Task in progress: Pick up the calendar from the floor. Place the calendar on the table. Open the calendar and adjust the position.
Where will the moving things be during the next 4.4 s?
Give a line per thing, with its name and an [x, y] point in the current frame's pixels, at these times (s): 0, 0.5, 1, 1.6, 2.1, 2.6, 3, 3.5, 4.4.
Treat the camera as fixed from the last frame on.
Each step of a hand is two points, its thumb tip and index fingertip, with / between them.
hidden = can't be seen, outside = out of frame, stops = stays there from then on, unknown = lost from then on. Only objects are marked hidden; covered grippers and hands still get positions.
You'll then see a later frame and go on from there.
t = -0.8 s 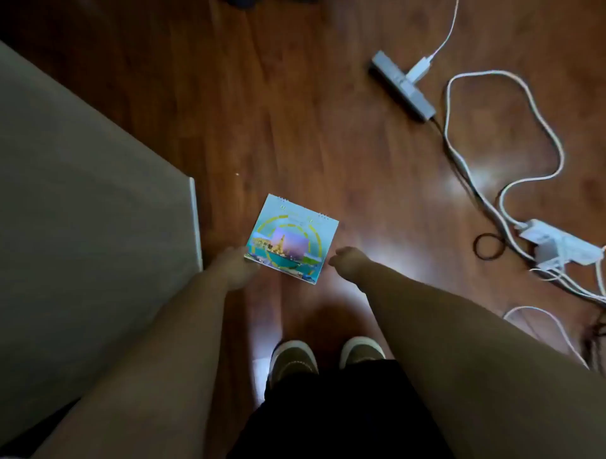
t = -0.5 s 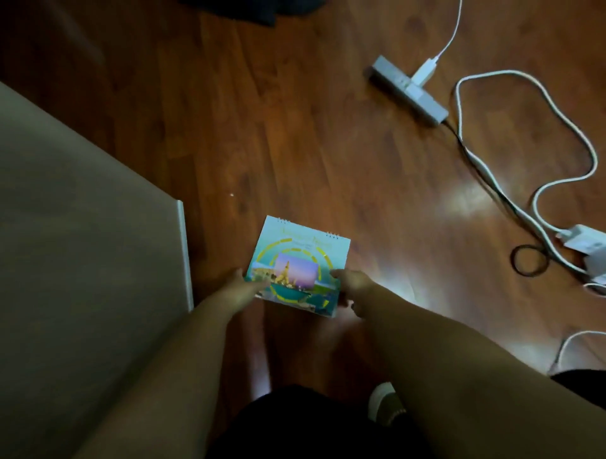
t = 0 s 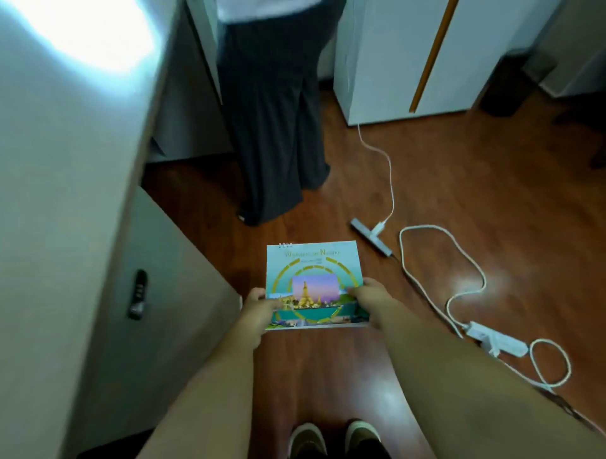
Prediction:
spiral-bound desk calendar: [315, 285] outside hidden hidden hidden hidden hidden hidden hidden
left hand: [281, 308]/[275, 298] outside unknown
right hand: [345, 294]/[344, 289] [76, 119]/[73, 100] unknown

